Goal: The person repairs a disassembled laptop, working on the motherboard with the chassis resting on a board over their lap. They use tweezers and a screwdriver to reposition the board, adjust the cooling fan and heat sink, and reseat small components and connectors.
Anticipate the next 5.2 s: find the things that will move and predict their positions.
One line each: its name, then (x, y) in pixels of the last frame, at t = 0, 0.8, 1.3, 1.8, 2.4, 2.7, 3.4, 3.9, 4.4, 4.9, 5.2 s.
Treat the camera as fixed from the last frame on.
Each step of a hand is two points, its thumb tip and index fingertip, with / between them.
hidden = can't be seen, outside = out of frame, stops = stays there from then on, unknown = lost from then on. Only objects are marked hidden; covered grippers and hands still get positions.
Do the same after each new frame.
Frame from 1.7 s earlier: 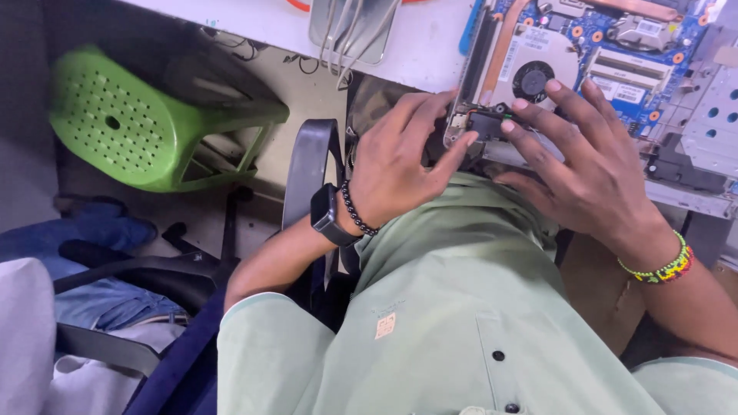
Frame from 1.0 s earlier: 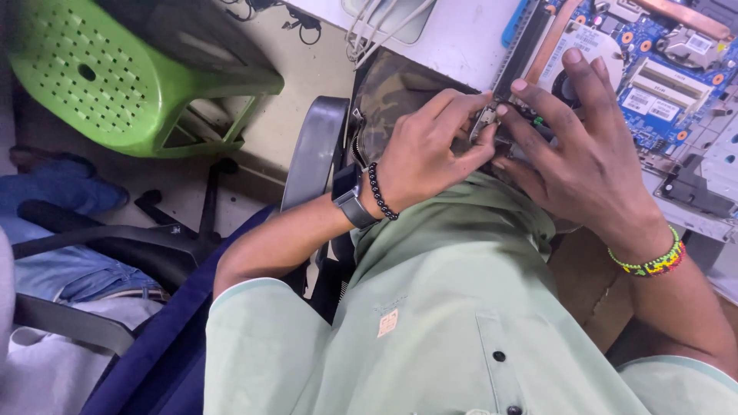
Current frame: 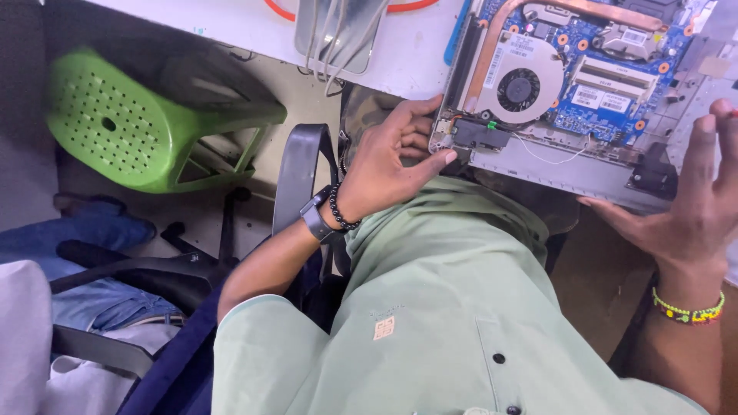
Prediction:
open laptop chassis with blue motherboard: (640, 71) (643, 83) (652, 63) stops
dark grey electric screwdriver: hidden hidden hidden outside outside outside (714, 104) (670, 145) (674, 139) (670, 138) (684, 137)
left hand: (452, 155)/(441, 100) (461, 138)/(468, 108) (589, 102)/(623, 32) (618, 135)/(695, 7) (618, 121)/(686, 1) (604, 130)/outside (596, 85)/outside outside outside outside outside
right hand: (581, 191)/(702, 123) (680, 148)/outside (710, 82)/outside outside outside outside outside/(686, 79) (730, 120)/(639, 161) outside/(650, 142) (733, 113)/(647, 141) outside/(652, 143)

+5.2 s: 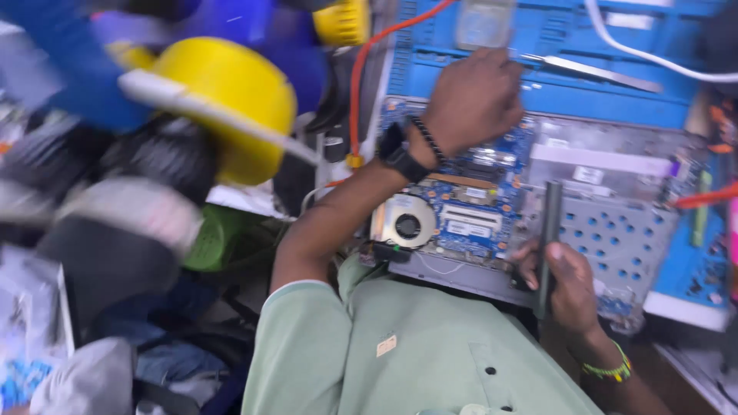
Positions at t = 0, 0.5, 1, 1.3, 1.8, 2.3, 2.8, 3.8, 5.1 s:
dark grey electric screwdriver: (549, 250) (553, 247) (487, 271) (454, 251) (446, 293) (421, 154) (445, 162) (547, 109) (553, 108)
left hand: (511, 98)/(506, 96) (482, 139)/(487, 135) (383, 245)/(403, 235) (380, 219)/(380, 206) (377, 208)/(381, 189) (369, 209)/(378, 196) (385, 216)/(385, 206) (395, 114)/(391, 98) (392, 100)/(396, 92)
right hand: (555, 248)/(517, 259) (553, 247)/(520, 257) (484, 285)/(463, 281) (425, 284)/(431, 273) (416, 277)/(413, 261) (410, 185)/(417, 124) (428, 186)/(430, 165) (507, 141)/(559, 67) (521, 127)/(577, 56)

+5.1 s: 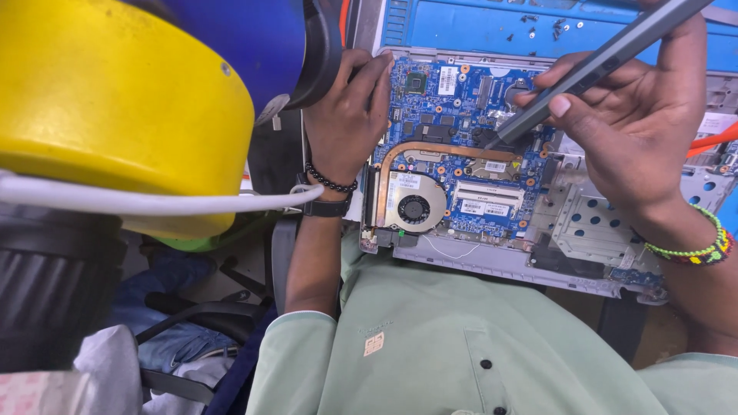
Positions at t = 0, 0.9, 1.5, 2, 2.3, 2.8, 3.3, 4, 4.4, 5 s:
dark grey electric screwdriver: (600, 66) (602, 66) (603, 67) (600, 70) (603, 70) (563, 77) (468, 66) (464, 71) (473, 74) (468, 76)
left hand: (386, 65)/(391, 55) (384, 70)/(392, 60) (395, 70)/(393, 69) (392, 69)/(389, 65) (390, 75)/(389, 59) (392, 76)/(386, 59) (370, 82)/(379, 71) (383, 74)/(384, 68) (380, 72)/(386, 69) (389, 70)/(383, 63)
right hand: (555, 94)/outside (555, 96)/outside (554, 97)/(641, 1) (552, 101)/(636, 5) (553, 100)/outside (523, 105)/(607, 6) (444, 82)/(475, 45) (449, 75)/(468, 47) (460, 81)/(479, 48) (454, 81)/(470, 51)

